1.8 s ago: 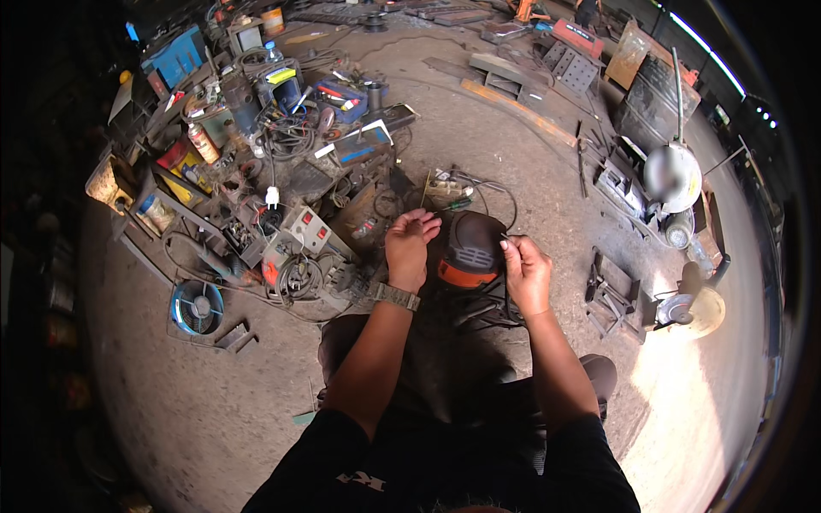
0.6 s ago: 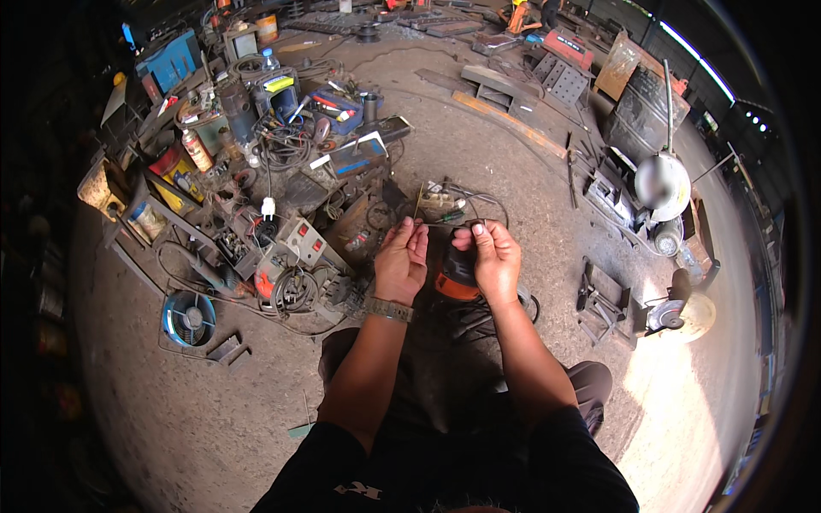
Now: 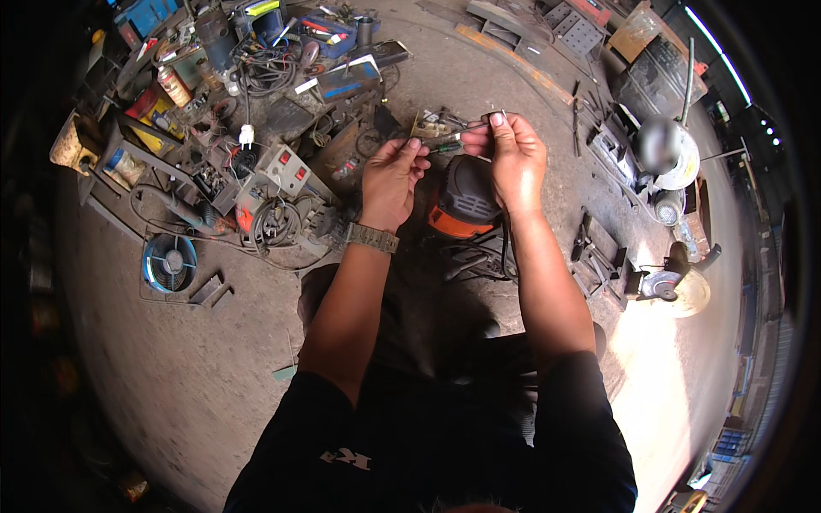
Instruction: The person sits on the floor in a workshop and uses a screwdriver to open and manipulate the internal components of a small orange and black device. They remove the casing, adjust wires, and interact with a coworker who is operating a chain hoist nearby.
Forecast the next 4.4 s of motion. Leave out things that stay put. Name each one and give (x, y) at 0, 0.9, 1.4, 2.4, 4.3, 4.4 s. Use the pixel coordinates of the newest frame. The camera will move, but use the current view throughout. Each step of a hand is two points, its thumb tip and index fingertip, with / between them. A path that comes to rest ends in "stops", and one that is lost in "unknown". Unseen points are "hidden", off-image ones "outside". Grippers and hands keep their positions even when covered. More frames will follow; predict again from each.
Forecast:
thin metal hex key: (459, 135) (465, 139) (467, 147) (455, 151) (481, 145) (481, 145)
left hand: (414, 142)/(414, 144) (452, 160)/(457, 156) (448, 161)/(456, 161) (462, 156)/(458, 160) (472, 161)/(464, 168) (472, 160)/(465, 167)
right hand: (494, 114)/(481, 121) (468, 118)/(469, 121) (475, 128)/(474, 131) (462, 134)/(474, 142) (485, 133)/(493, 139) (486, 131)/(492, 138)

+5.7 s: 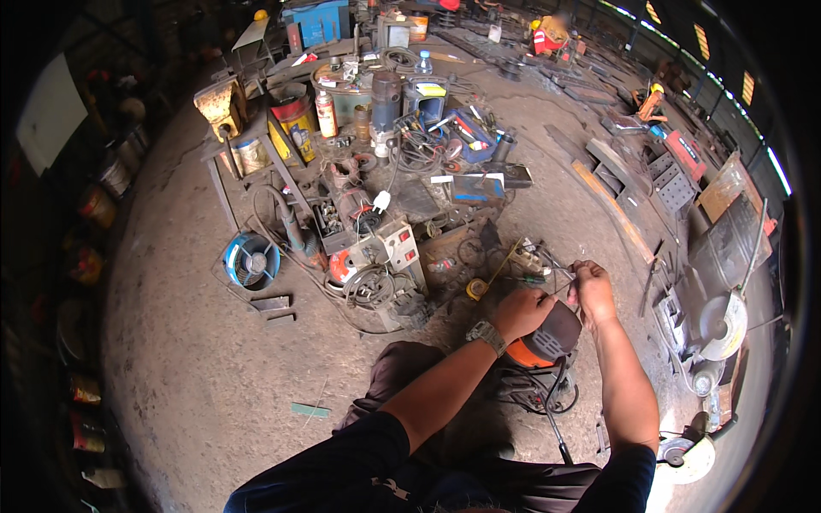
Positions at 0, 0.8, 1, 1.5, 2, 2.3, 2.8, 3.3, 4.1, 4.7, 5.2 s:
left hand: (554, 297)/(545, 302) (552, 296)/(539, 307) (551, 295)/(541, 305) (552, 297)/(541, 305) (558, 296)/(544, 308) (538, 286)/(525, 289) (548, 287)/(534, 293) (541, 284)/(531, 296) stops
right hand: (573, 262)/(571, 275) (576, 292)/(572, 282) (570, 282)/(574, 286) (574, 282)/(585, 286) (576, 289)/(579, 291) (571, 252)/(569, 268) (570, 273)/(569, 276) (568, 262)/(569, 270) (561, 275)/(564, 281) (564, 258)/(563, 262) (566, 287)/(573, 273)

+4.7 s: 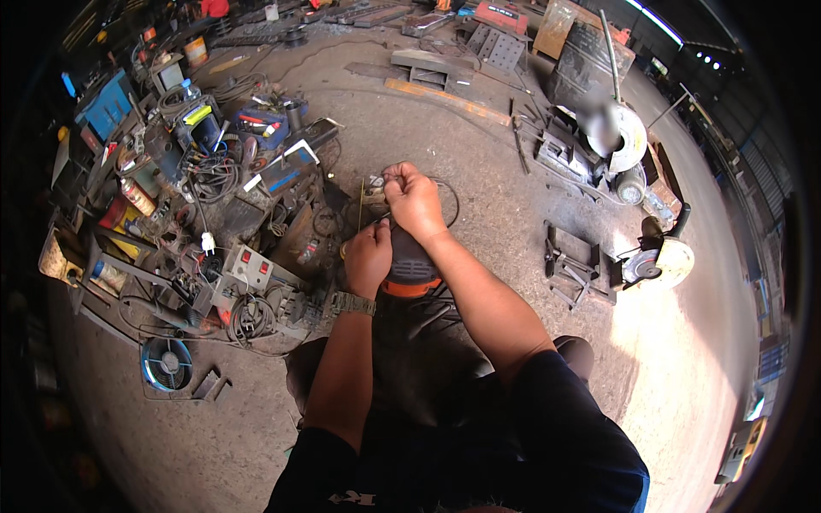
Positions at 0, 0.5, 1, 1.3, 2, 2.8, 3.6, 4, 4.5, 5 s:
thin metal hex key: (389, 209) (394, 210) (395, 214) (393, 212) (389, 215) (385, 217) (385, 216) (386, 211) (379, 225) (381, 218)
left hand: (384, 221)/(383, 236) (386, 220)/(384, 237) (386, 221)/(384, 238) (386, 220)/(384, 237) (383, 221)/(385, 234) (381, 227)/(385, 234) (383, 227)/(386, 233) (384, 222)/(384, 234) (356, 233)/(369, 227) (348, 260)/(359, 247)
right hand: (385, 180)/(388, 183) (399, 206)/(400, 188) (396, 203)/(412, 206) (396, 207)/(409, 208) (385, 205)/(385, 205) (382, 198)/(396, 205) (384, 192)/(397, 201) (389, 185)/(402, 193) (387, 195)/(379, 197) (382, 189)/(374, 181)

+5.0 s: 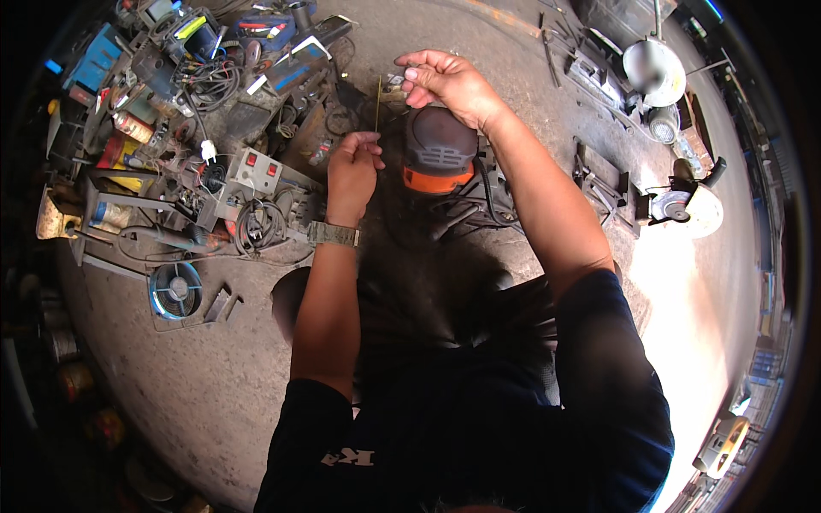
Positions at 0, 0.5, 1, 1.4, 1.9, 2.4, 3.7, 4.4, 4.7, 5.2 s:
thin metal hex key: (405, 103) (494, 142) (483, 134) (480, 137) (477, 136) (485, 140) (485, 141) (470, 146) (468, 148) (461, 163)
left hand: (365, 152)/(378, 138) (392, 153)/(400, 125) (392, 152)/(397, 126) (387, 149)/(395, 127) (476, 164)/(469, 159) (478, 159)/(472, 159) (369, 177)/(371, 168) (387, 186)/(400, 191) (406, 189)/(414, 193) (435, 197)/(435, 188)
right hand: (407, 71)/(397, 63) (513, 112)/(501, 97) (492, 125)/(482, 113) (484, 138)/(470, 124) (484, 132)/(481, 129) (490, 146)/(490, 128) (469, 141)/(475, 146) (473, 136)/(470, 134) (478, 135)/(470, 133) (471, 132)/(458, 131)

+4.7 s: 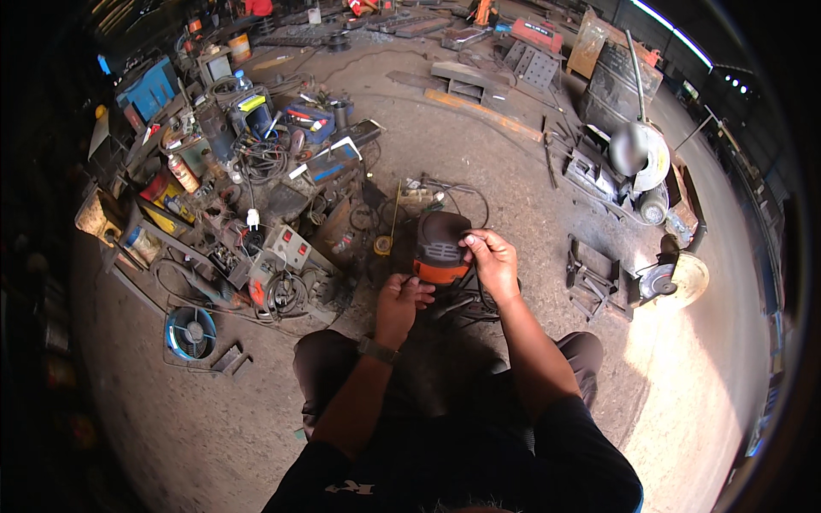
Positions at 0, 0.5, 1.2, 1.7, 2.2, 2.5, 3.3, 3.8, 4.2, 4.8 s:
thin metal hex key: (463, 245) (456, 255) (455, 268) (451, 271) (420, 244) stops
left hand: (413, 277)/(419, 281) (436, 284)/(436, 277) (444, 291)/(441, 290) (435, 296)/(440, 293) (415, 253)/(413, 249) (415, 254)/(412, 253) stops
right hand: (471, 234)/(465, 232) (464, 231)/(455, 231) (461, 241)/(457, 243) (463, 247)/(458, 239) (432, 226)/(425, 221) (426, 230)/(419, 223) (413, 233)/(410, 226) (420, 212)/(418, 222) (420, 239)/(410, 226) (421, 218)/(419, 217)

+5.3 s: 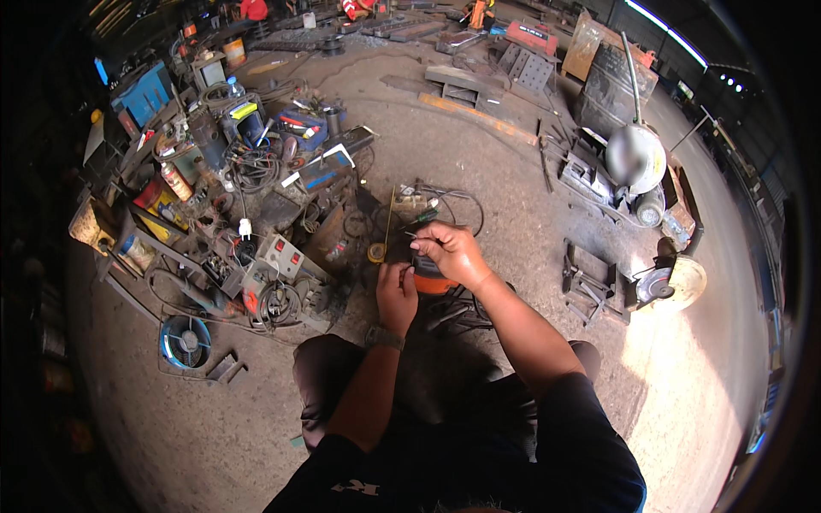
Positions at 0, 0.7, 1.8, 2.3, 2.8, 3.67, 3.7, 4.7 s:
thin metal hex key: (413, 246) (412, 245) (413, 254) (417, 251) (417, 252) (412, 267) (412, 267) (413, 252)
right hand: (414, 244)/(416, 239) (407, 248)/(414, 247) (407, 248)/(425, 248) (407, 250)/(423, 248) (406, 251)/(424, 248) (405, 270)/(411, 263) (406, 270)/(411, 263) (412, 243)/(416, 236)

